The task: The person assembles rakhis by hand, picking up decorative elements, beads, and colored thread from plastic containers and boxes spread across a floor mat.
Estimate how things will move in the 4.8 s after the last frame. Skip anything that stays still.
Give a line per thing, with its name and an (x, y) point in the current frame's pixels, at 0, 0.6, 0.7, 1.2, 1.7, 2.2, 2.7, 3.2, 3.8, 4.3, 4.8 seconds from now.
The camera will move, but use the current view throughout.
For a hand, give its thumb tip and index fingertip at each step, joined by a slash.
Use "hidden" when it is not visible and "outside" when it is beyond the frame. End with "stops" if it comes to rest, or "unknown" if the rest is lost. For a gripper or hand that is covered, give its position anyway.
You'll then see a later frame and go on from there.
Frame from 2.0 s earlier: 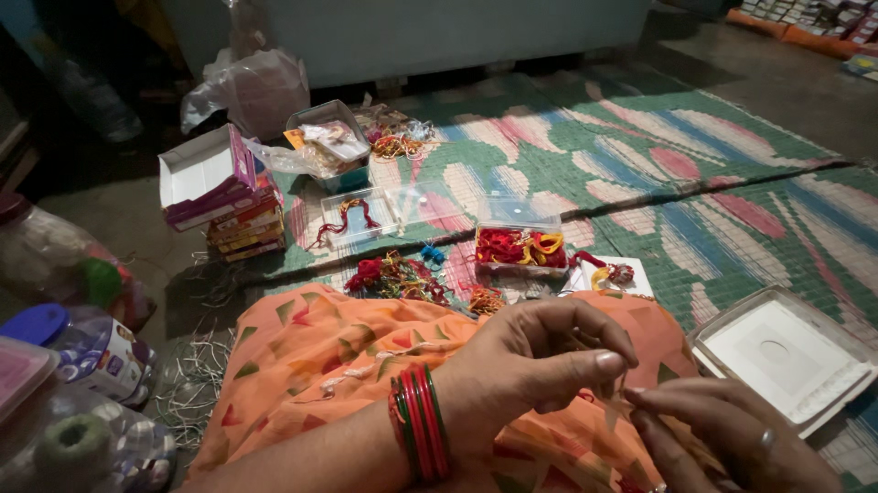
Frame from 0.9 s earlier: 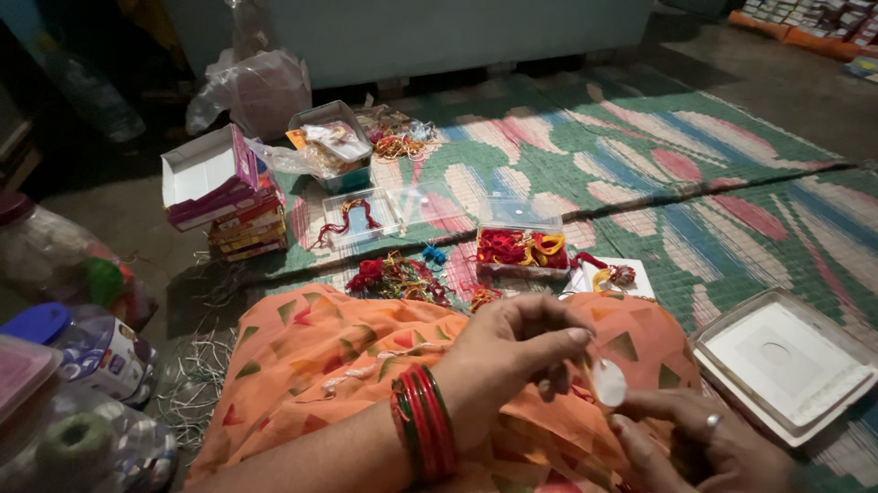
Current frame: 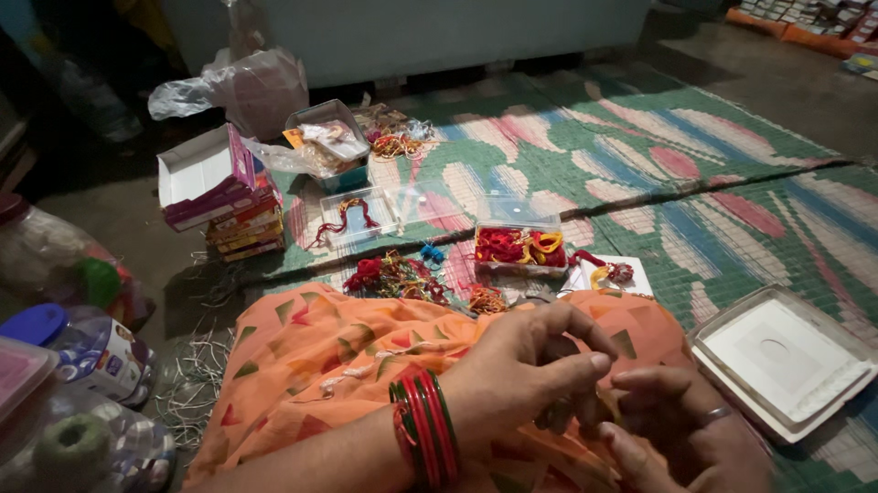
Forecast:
beaded rakhi with yellow and red thread: (593, 404) (615, 408) (618, 408) (625, 407) (627, 401) (627, 402) (625, 402) (636, 398) (632, 416) (638, 425) (724, 426)
small round white tag: hidden hidden (588, 446) (595, 454) (605, 464) (616, 477) hidden hidden hidden hidden hidden
left hand: (602, 357)/(605, 358) (587, 342)/(598, 341) (571, 328)/(580, 322) (619, 407)/(632, 393) (602, 373)/(615, 370) (612, 394)/(622, 367) (613, 384)/(617, 376) (606, 368)/(616, 362) (614, 414)/(622, 402) (611, 422)/(599, 416) (503, 303)/(509, 298)
right hand: (613, 436)/(629, 383) (642, 423)/(650, 397) (650, 422)/(653, 401) (647, 425)/(658, 401) (651, 420)/(656, 408) (649, 420)/(654, 407) (649, 425)/(654, 411) (661, 425)/(666, 414) (649, 427)/(651, 417) (662, 431)/(639, 413) (743, 412)/(724, 424)

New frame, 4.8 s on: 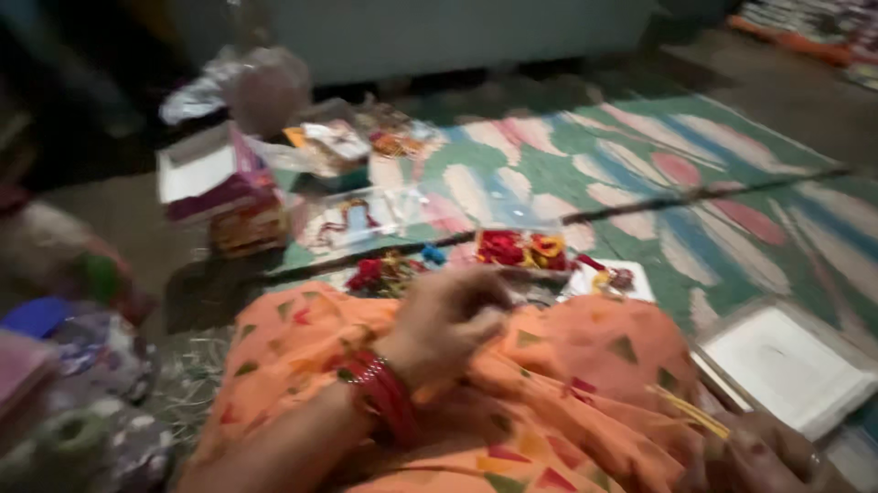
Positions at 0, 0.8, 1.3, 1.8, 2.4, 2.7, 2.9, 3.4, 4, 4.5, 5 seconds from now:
beaded rakhi with yellow and red thread: (713, 427) (701, 411) (658, 413) (662, 397) (652, 376) (648, 383) (644, 387) (650, 403) (669, 404) (640, 406) (630, 410)
left hand: (499, 306)/(505, 300) (548, 341)/(572, 334) (649, 433)/(671, 395) (649, 390)/(638, 381) (529, 211)/(541, 214) (499, 196)/(511, 205) (487, 207)/(496, 215) (501, 262)/(510, 245) (667, 395)/(682, 365) (635, 410)/(626, 398) (612, 401)/(608, 386)
right hand: (732, 413)/(713, 425) (729, 428)/(727, 444) (666, 434)/(654, 432) (681, 413)/(674, 436) (689, 400)/(660, 408) (681, 416)/(650, 426) (677, 414)/(648, 414) (673, 416)/(660, 436) (678, 398)/(650, 403) (652, 418)/(642, 416) (655, 423)/(646, 433)

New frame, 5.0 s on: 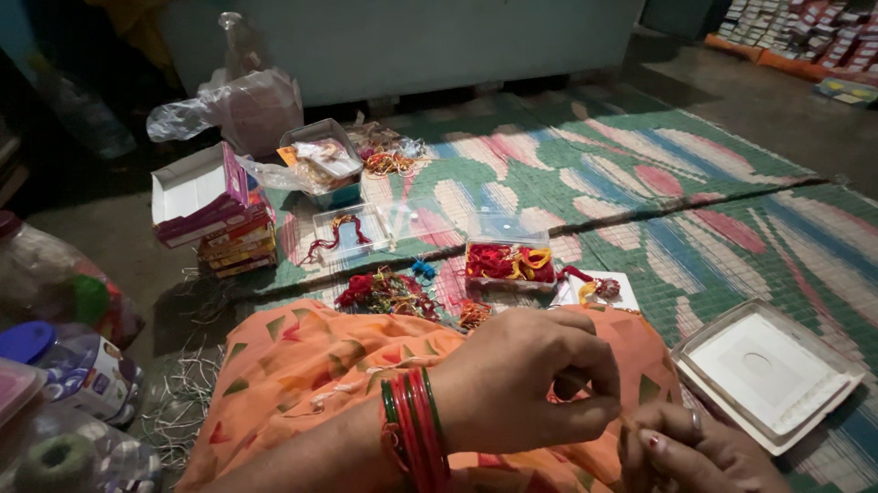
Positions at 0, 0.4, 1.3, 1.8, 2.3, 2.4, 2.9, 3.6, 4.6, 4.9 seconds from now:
beaded rakhi with yellow and red thread: (627, 422) (644, 430) (605, 404) (559, 373) (548, 331) (545, 330) (537, 314) (532, 316) (523, 306) (520, 310)
left hand: (606, 412)/(602, 398) (613, 414)/(610, 395) (579, 364)/(575, 352) (525, 333)/(525, 330) (488, 333)/(486, 335) (505, 349)/(503, 343) (501, 347)/(503, 353) (503, 355)/(501, 358) (505, 329)/(504, 334) (504, 331)/(505, 336)
right hand: (654, 435)/(645, 446) (652, 431)/(639, 438) (618, 385)/(599, 387) (557, 362)/(554, 386) (561, 301)/(547, 302) (561, 302)/(544, 298) (563, 290)/(547, 284) (551, 290)/(537, 290) (542, 281)/(528, 280) (537, 285)/(525, 284)

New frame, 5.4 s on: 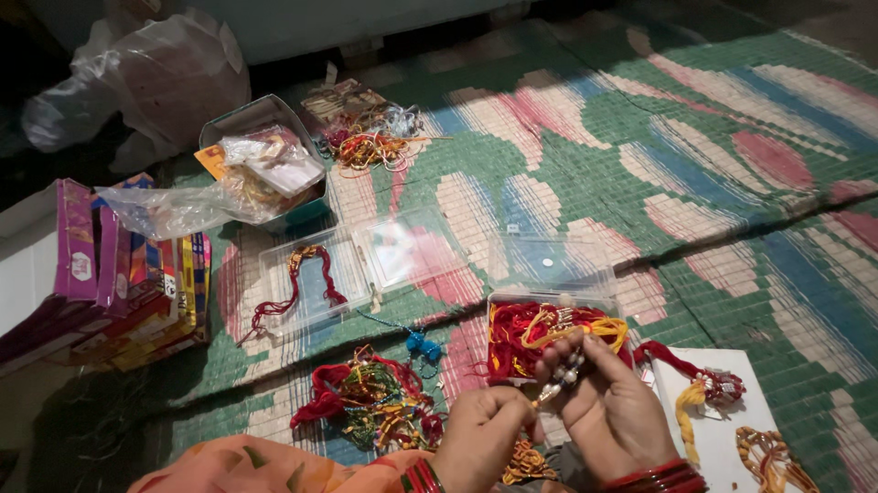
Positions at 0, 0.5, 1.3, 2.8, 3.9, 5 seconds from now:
beaded rakhi with yellow and red thread: (564, 374) (563, 359) (558, 347) (557, 345) (543, 350) (518, 316)
left hand: (525, 410)/(537, 431) (536, 393)/(543, 417) (521, 379)/(524, 371) (523, 327)/(535, 310) (502, 321)/(504, 313) (509, 323)/(520, 322)
right hand: (595, 339)/(577, 338) (588, 324)/(571, 321) (586, 314)/(570, 313) (554, 323)/(542, 342) (538, 337)/(520, 351) (526, 340)/(515, 307)

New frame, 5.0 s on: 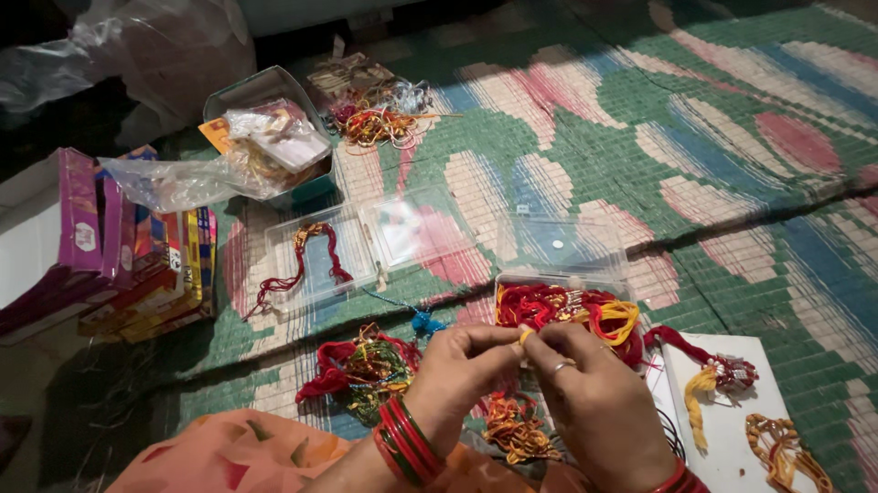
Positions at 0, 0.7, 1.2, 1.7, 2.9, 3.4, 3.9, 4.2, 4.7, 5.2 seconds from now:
beaded rakhi with yellow and red thread: (527, 342) (532, 366) (527, 367) (529, 360) (506, 372) (510, 373) (520, 368) (523, 374) (528, 381) (526, 371)
left hand: (516, 349)/(529, 345) (528, 373)/(526, 368) (519, 365)/(510, 359) (520, 360)/(516, 352) (540, 387)/(546, 359) (528, 375)/(529, 363) (526, 369)/(522, 353) (527, 376)/(523, 360) (526, 383)/(525, 370) (522, 370)/(522, 363)
right hand: (537, 373)/(524, 335) (556, 384)/(543, 360) (537, 373)/(531, 375) (547, 356)/(531, 357) (554, 381)/(544, 378) (548, 383)/(540, 375) (551, 360)/(542, 359) (550, 373)/(542, 362) (548, 377)/(540, 381) (541, 379)/(544, 359)

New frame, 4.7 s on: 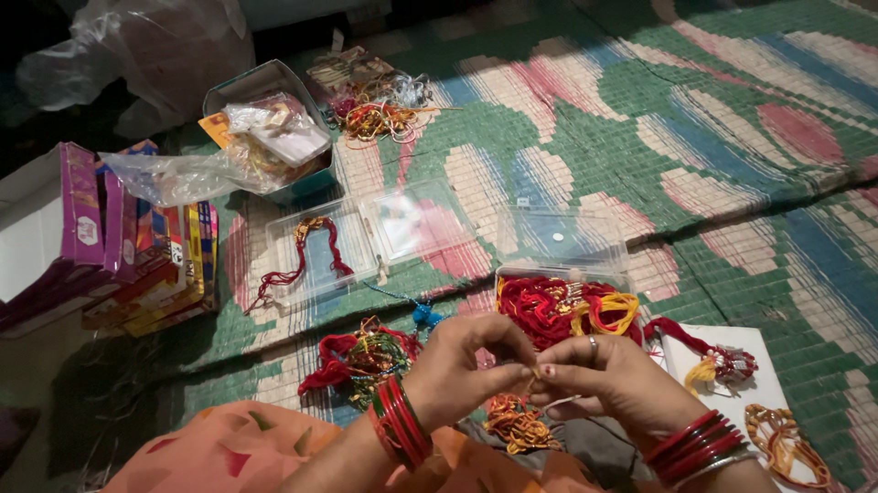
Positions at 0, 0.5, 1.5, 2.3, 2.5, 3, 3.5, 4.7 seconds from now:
beaded rakhi with yellow and red thread: (530, 373) (528, 363) (530, 367) (520, 365) (518, 363) (512, 395) stops
right hand: (549, 368)/(542, 373) (542, 371)/(545, 351) (552, 361)/(548, 357) (556, 357)/(543, 368) (560, 353)/(546, 364) (541, 359)/(541, 350) (549, 368)/(538, 345) (548, 356)/(542, 352)

